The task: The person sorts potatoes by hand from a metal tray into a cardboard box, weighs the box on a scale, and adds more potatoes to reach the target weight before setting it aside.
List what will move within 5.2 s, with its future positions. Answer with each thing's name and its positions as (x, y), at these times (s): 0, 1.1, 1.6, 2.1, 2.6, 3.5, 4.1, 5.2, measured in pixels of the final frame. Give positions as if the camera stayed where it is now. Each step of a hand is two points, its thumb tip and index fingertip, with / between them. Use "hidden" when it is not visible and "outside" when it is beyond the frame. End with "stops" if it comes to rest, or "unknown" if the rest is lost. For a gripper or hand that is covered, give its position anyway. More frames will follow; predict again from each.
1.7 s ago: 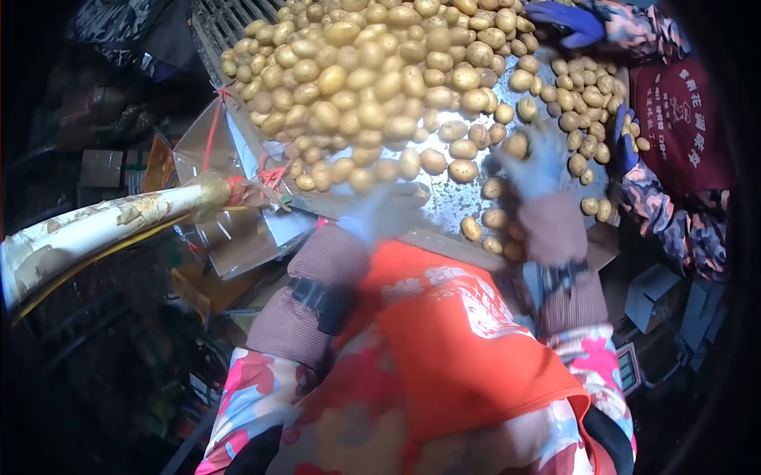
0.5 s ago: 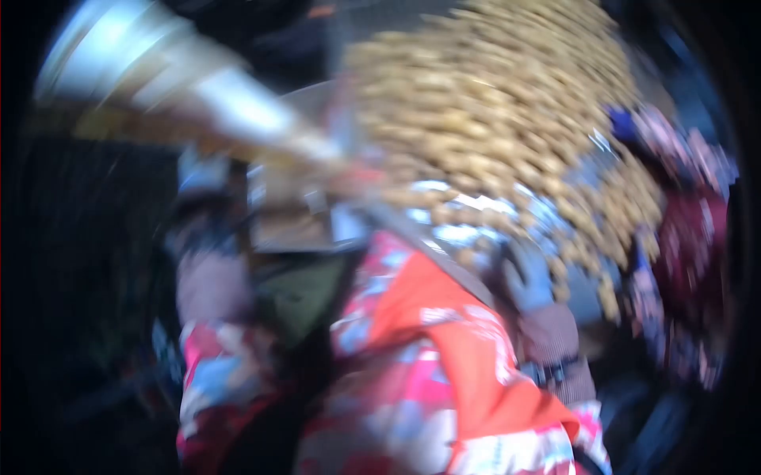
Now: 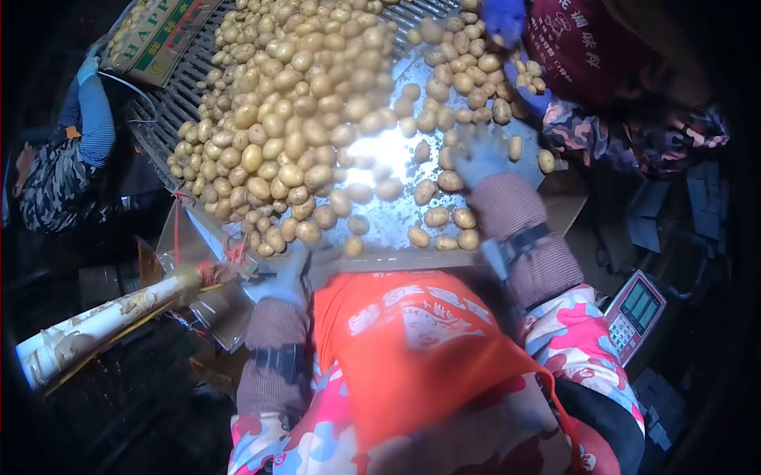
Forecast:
left hand: (304, 245)/(326, 245) (341, 230)/(368, 228) (280, 303)/(291, 291) (252, 345)/(258, 334) (337, 225)/(350, 225) (337, 224)/(349, 225) (342, 222)/(352, 219) (393, 186)/(395, 177)
right hand: (457, 156)/(468, 130) (383, 222)/(377, 206) (364, 185)/(352, 158) (482, 141)/(481, 125) (447, 226)/(444, 206) (435, 199)/(427, 198) (391, 179)/(388, 171) (438, 204)/(441, 177)

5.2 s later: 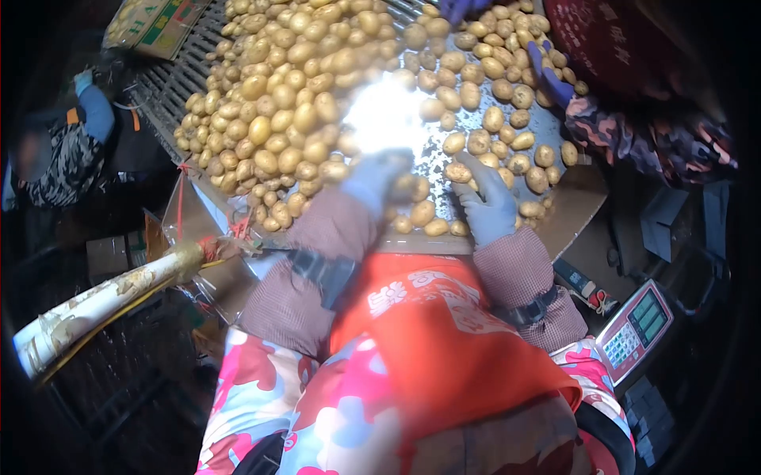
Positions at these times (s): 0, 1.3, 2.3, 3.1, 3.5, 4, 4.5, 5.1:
handful of small potatoes: (408, 189) (293, 313) hidden hidden hidden hidden hidden hidden
large oval potato: hidden hidden hidden (363, 206) (253, 267) hidden hidden hidden
left hand: (407, 167)/(409, 157) (282, 313)/(282, 309) (358, 199)/(349, 171) (381, 218)/(380, 194) (238, 256)/(251, 247) (283, 241)/(298, 232) (300, 202)/(313, 196) (304, 199)/(316, 194)
right hand: (453, 189)/(459, 161) (366, 233)/(344, 220) (488, 127)/(499, 100) (448, 175)/(454, 150) (488, 239)/(490, 224) (479, 192)/(485, 173) (488, 128)/(500, 97) (481, 235)/(482, 224)

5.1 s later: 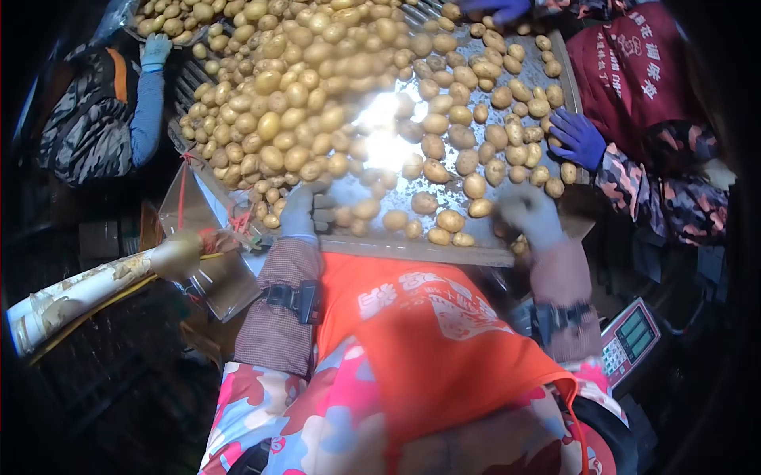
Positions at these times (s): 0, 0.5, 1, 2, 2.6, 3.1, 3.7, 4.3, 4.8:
left hand: (310, 186)/(323, 185) (315, 190)/(326, 187) (360, 244)/(364, 220) (324, 203)/(339, 198) (330, 177)/(354, 185) (329, 179)/(351, 186) (333, 175)/(352, 184) (333, 168)/(347, 173) (389, 146)/(403, 144)
right hand: (507, 215)/(506, 204) (490, 165)/(490, 144) (402, 176)/(402, 157) (496, 182)/(492, 148) (469, 118)/(474, 100) (526, 93)/(522, 89) (486, 86)/(490, 69) (457, 111)/(456, 95) (402, 78)/(395, 66)

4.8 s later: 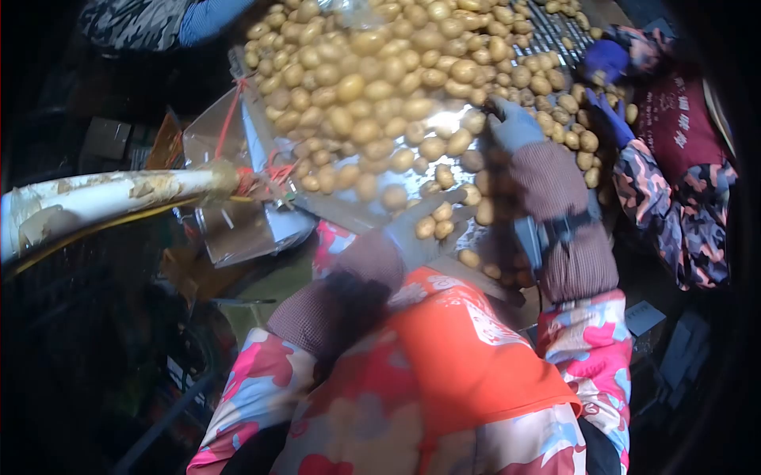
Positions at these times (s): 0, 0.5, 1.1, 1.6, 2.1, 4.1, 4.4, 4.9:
handful of small potatoes: (435, 222) (395, 211) (337, 227) (369, 225) (378, 242) hidden hidden hidden
left hand: (450, 204)/(462, 203) (396, 190)/(415, 183) (339, 194)/(364, 187) (357, 197)/(379, 194) (370, 214)/(392, 215) (332, 218)/(341, 206) (375, 192)/(390, 192) (378, 183)/(392, 188)
right hand: (493, 124)/(493, 105) (455, 151)/(457, 144) (413, 169)/(419, 163) (516, 179)/(512, 169) (449, 182)/(449, 161) (475, 252)/(480, 232) (509, 269)/(515, 257) (525, 166)/(538, 152)

